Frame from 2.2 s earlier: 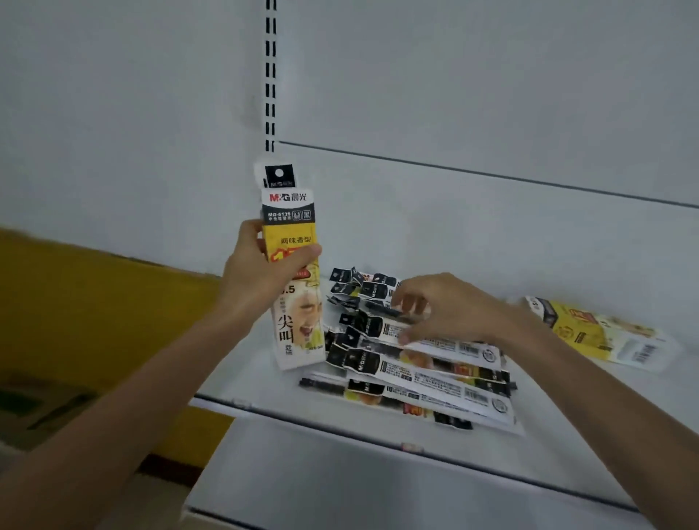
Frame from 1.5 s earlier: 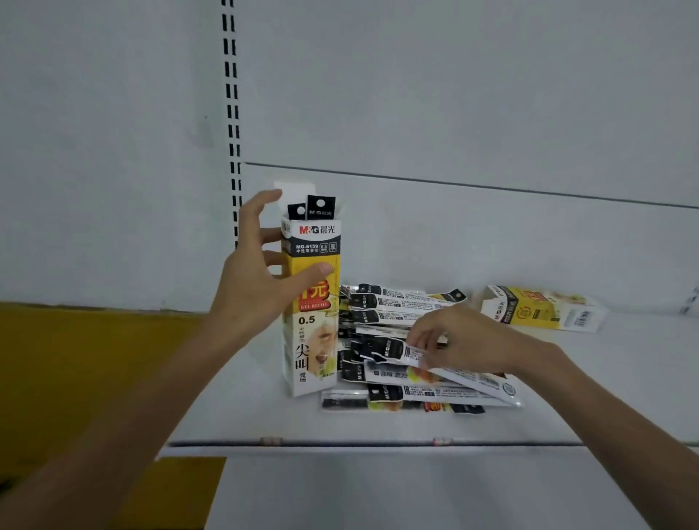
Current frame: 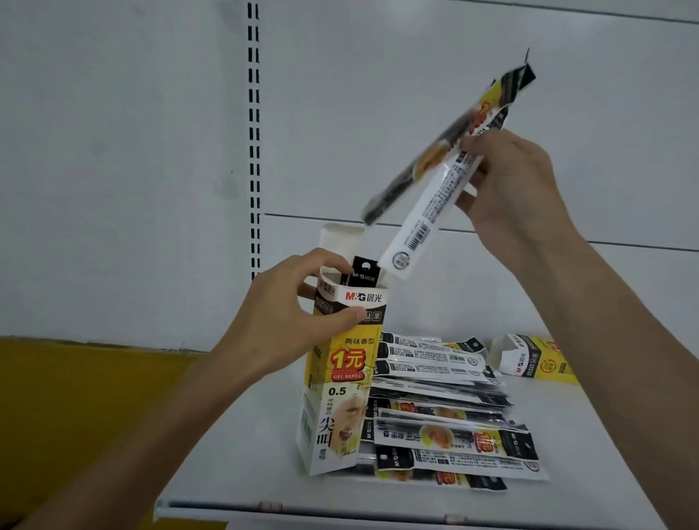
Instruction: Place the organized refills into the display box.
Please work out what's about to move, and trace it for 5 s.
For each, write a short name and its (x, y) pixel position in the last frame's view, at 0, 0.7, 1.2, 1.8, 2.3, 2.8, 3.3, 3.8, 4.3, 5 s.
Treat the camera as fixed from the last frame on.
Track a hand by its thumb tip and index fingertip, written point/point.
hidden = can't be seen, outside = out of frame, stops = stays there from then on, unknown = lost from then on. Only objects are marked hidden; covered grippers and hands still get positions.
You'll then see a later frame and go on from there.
yellow and white refill display box: (342, 377) (336, 376) (335, 374) (331, 371) (329, 372) (330, 376) (327, 379) (323, 376) (320, 376) (325, 378)
pair of packaged pen refills: (448, 169) (332, 259) hidden hidden hidden hidden hidden hidden hidden hidden
pair of packaged pen refills: hidden hidden (428, 394) (430, 385) (444, 343) (432, 364) (431, 346) (452, 205) (368, 215) (361, 280)
left hand: (368, 309)/(356, 271) (366, 311)/(336, 229) (362, 306)/(340, 261) (349, 301)/(323, 268) (346, 304)/(317, 273) (350, 311)/(323, 243) (346, 317)/(327, 280) (335, 293)/(325, 252) (330, 297)/(308, 249) (340, 300)/(325, 262)
right hand: (456, 145)/(468, 150) (363, 238)/(355, 217) (429, 401)/(418, 383) (421, 385)/(422, 382) (441, 334)/(421, 338) (424, 374)/(405, 336) (427, 341)/(420, 335) (430, 193)/(403, 216) (342, 227)/(342, 236) (343, 228)/(348, 228)

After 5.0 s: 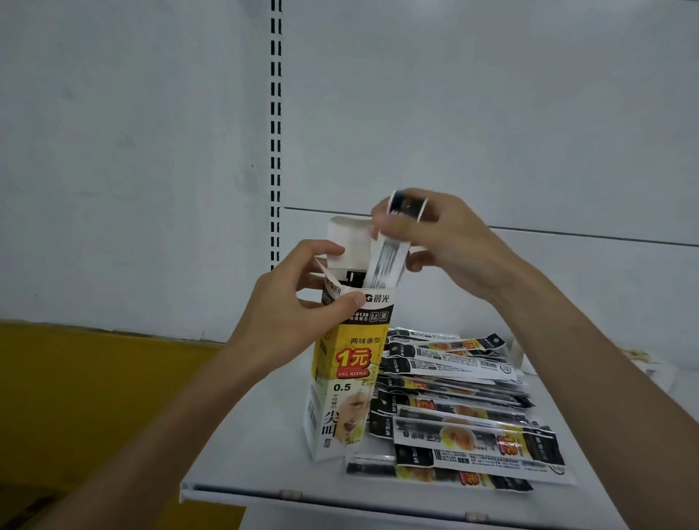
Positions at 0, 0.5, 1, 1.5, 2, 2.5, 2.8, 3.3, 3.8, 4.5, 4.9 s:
yellow and white refill display box: (347, 370) (341, 362) (347, 366) (338, 363) (334, 355) (332, 330) (335, 334) (339, 328) (347, 329) (362, 337) (338, 332)
pair of packaged pen refills: hidden (442, 359) (441, 362) (462, 284) (485, 187) (488, 175) (472, 220) (463, 256) (398, 300) (378, 324) hidden
left hand: (363, 293)/(348, 254) (354, 298)/(328, 253) (365, 337)/(338, 262) (341, 313)/(348, 258) (373, 293)/(346, 272) (338, 315)/(362, 290) (327, 319)/(349, 304) (357, 349)/(353, 294) (363, 339)/(356, 309) (379, 346)/(370, 297) (355, 349)/(345, 300)
right hand: (367, 220)/(371, 221) (417, 333)/(405, 320) (444, 356)/(435, 359) (424, 265)/(438, 283) (482, 156)/(440, 188) (472, 163)/(471, 168) (447, 230)/(442, 227) (443, 269)/(436, 254) (397, 314)/(381, 294) (375, 323)/(363, 325) (463, 355)/(444, 344)

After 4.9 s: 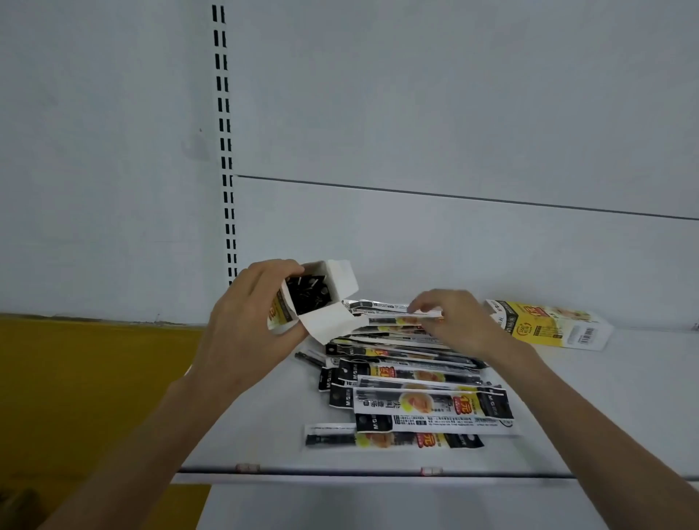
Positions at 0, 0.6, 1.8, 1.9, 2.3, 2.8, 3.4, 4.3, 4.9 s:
yellow and white refill display box: (295, 302) (284, 305) (306, 300) (313, 305) (324, 313) (338, 313) (327, 305) (291, 293) (301, 314)
pair of packaged pen refills: (402, 314) (392, 337) (383, 250) (384, 252) (365, 275) (366, 281) hidden hidden hidden
pair of packaged pen refills: (431, 401) (431, 401) (431, 401) (431, 401) (431, 401) (431, 401) (431, 401) (440, 365) (433, 319)
left hand: (313, 319)/(301, 269) (302, 320)/(286, 266) (316, 325)/(321, 281) (324, 327)/(328, 282) (347, 336)/(319, 277) (355, 328)/(329, 288) (338, 317)/(326, 275) (336, 239)/(283, 225) (328, 257)/(307, 226)
right hand: (423, 322)/(405, 313) (407, 340)/(391, 330) (422, 240)/(393, 241) (418, 244)/(388, 249) (379, 282)/(361, 279) (370, 289)/(361, 279) (385, 269)/(357, 258) (402, 356)/(404, 353) (425, 319)/(396, 300)

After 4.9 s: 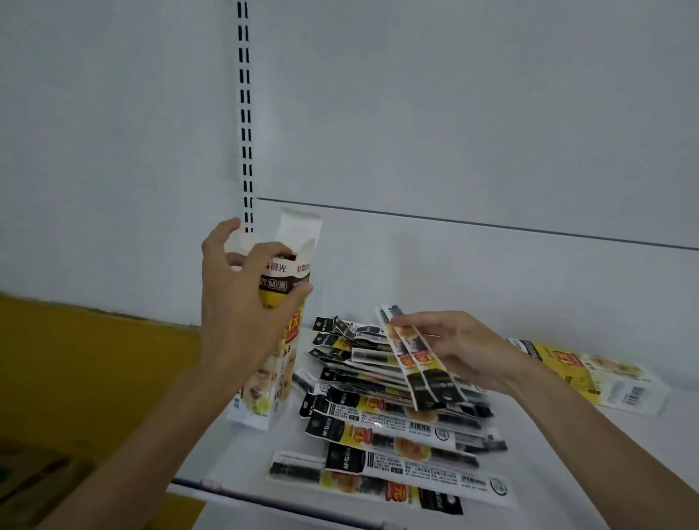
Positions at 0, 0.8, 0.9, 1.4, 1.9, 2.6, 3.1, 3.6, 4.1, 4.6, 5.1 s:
yellow and white refill display box: (277, 339) (255, 350) (257, 351) (254, 354) (258, 354) (260, 352) (261, 349) (261, 351) (265, 352) (264, 353) (258, 348)
pair of packaged pen refills: (419, 357) (336, 138) (320, 153) (262, 241) (248, 242) (258, 258) hidden hidden hidden hidden hidden
pair of packaged pen refills: hidden hidden hidden hidden hidden hidden (393, 383) (397, 359) (378, 309) (402, 299) (381, 139)
left hand: (310, 284)/(292, 252) (286, 301)/(286, 238) (283, 307)/(281, 262) (292, 311)/(289, 276) (292, 308)/(293, 271) (284, 316)/(277, 260) (288, 315)/(264, 258) (285, 314)/(264, 261) (295, 316)/(275, 266) (302, 321)/(284, 257) (291, 320)/(284, 237)
right hand: (418, 355)/(388, 332) (288, 165)/(298, 168) (275, 182)/(288, 183) (273, 219)/(278, 210) (273, 260)/(264, 235) (267, 263)/(267, 286) (372, 414)/(367, 389) (379, 341)/(379, 349) (377, 294)/(357, 281) (385, 237)/(354, 275) (366, 114)/(350, 138)

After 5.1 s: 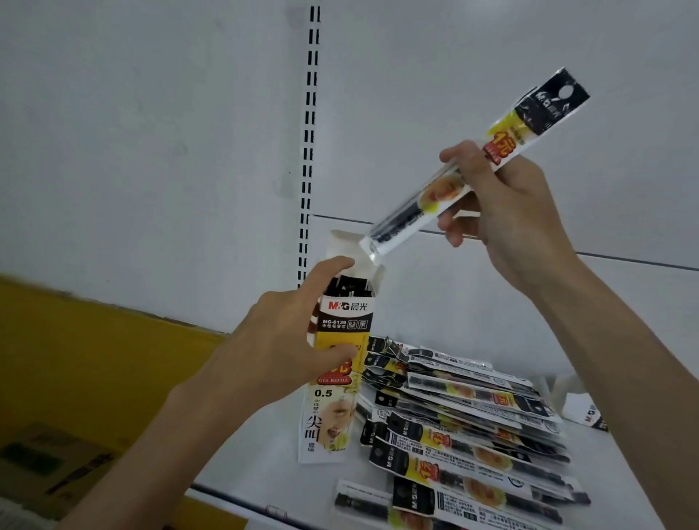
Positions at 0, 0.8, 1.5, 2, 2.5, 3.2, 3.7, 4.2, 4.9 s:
pair of packaged pen refills: (473, 166) (388, 242) (359, 290) hidden hidden hidden hidden hidden hidden
pair of packaged pen refills: hidden hidden hidden (478, 395) (462, 370) (468, 384) (464, 345) (470, 198) (383, 243)
left hand: (365, 348)/(364, 263) (362, 351)/(367, 315) (371, 353)/(343, 260) (360, 339)/(360, 280) (361, 340)/(358, 283) (371, 348)/(366, 292) (369, 350)/(367, 289) (363, 347)/(364, 310) (366, 347)/(371, 313)
right hand: (458, 141)/(439, 165) (359, 256)/(367, 257) (361, 276)/(342, 290) (434, 311)/(424, 302) (462, 349)/(446, 353) (469, 395)/(464, 386) (450, 335)/(444, 352) (456, 175)/(429, 192) (351, 282)/(351, 282)

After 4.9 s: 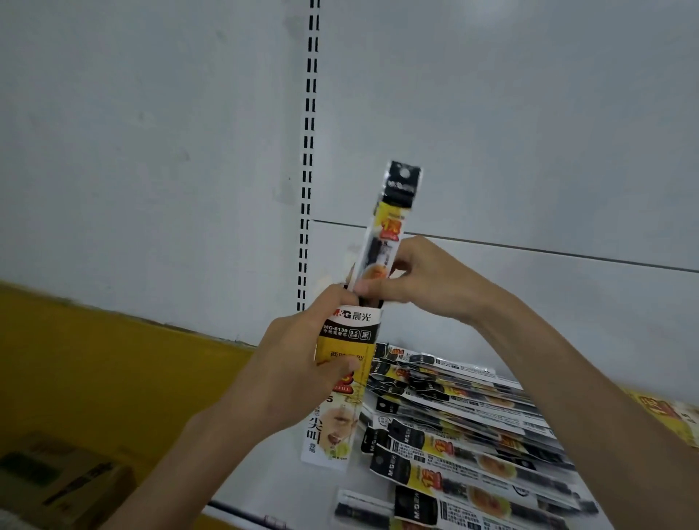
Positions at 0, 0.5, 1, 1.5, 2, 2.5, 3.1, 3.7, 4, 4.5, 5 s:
yellow and white refill display box: (341, 385) (341, 386) (336, 384) (337, 384) (344, 384) (343, 384) (346, 387) (352, 386) (356, 387) (346, 382) (345, 369)
pair of packaged pen refills: (381, 246) (376, 267) (345, 294) hidden hidden hidden hidden hidden hidden hidden hidden
pair of packaged pen refills: hidden hidden hidden hidden (464, 392) (476, 394) (477, 384) (485, 381) (488, 366) (479, 308) (513, 156)
left hand: (366, 352)/(370, 317) (367, 360)/(354, 277) (363, 355)/(339, 264) (359, 357)/(346, 281) (363, 361)/(357, 299) (368, 344)/(350, 289) (373, 333)/(357, 296) (379, 336)/(366, 285) (385, 340)/(375, 291) (405, 337)/(348, 273) (360, 323)/(352, 268)
right hand: (351, 287)/(351, 287) (365, 260)/(360, 246) (347, 269)/(331, 298) (391, 270)/(371, 273) (460, 395)/(451, 386) (434, 416)/(452, 405) (430, 390)/(458, 403) (453, 397)/(471, 402) (455, 385)/(470, 386) (464, 286)/(458, 310) (495, 119)/(445, 179)

